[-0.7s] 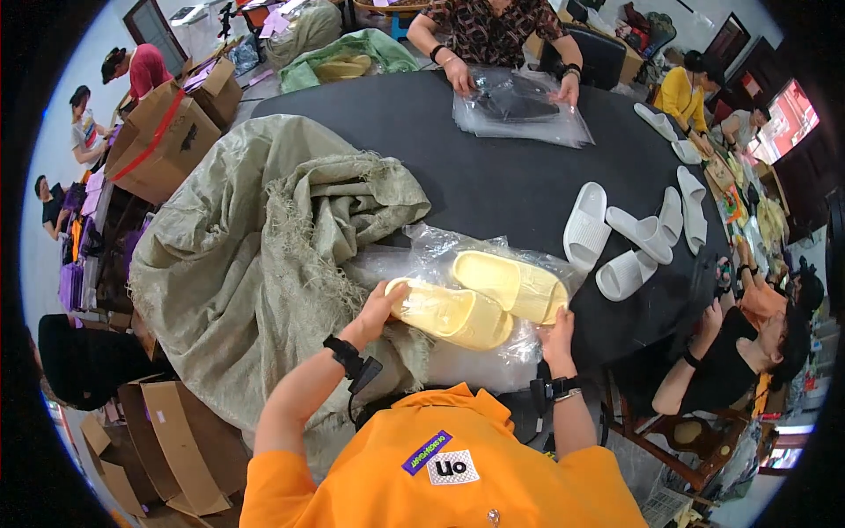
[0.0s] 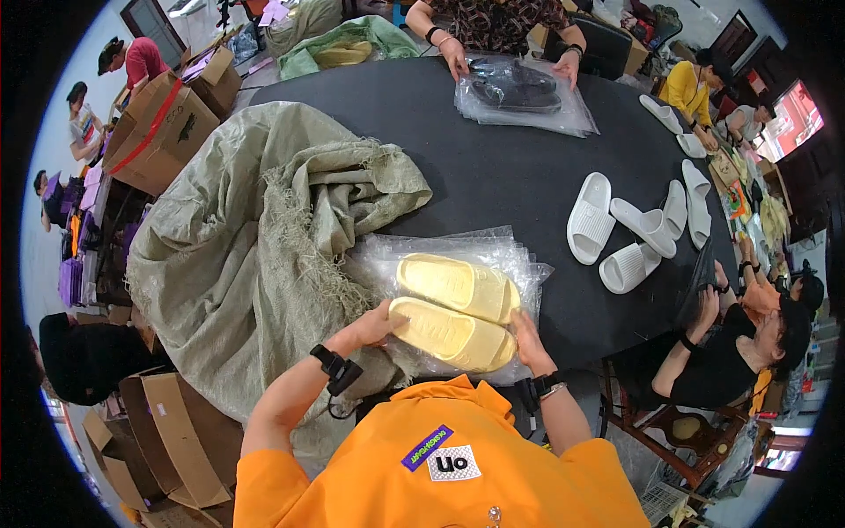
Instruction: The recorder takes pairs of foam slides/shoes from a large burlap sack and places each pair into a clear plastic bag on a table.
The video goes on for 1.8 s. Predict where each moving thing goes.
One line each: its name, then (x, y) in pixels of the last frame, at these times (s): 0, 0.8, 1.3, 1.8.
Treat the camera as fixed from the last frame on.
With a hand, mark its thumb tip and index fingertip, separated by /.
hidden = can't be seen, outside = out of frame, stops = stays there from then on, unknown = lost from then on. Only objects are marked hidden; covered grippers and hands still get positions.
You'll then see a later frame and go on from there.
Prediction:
pair of yellow foam slides: (456, 312) (413, 296) (324, 208) (404, 250)
left hand: (408, 319)/(400, 308) (411, 301)/(415, 290) (311, 224)/(311, 207) (402, 255)/(402, 246)
right hand: (516, 310)/(510, 307) (542, 320)/(544, 312) (535, 319)/(536, 310) (516, 338)/(523, 324)

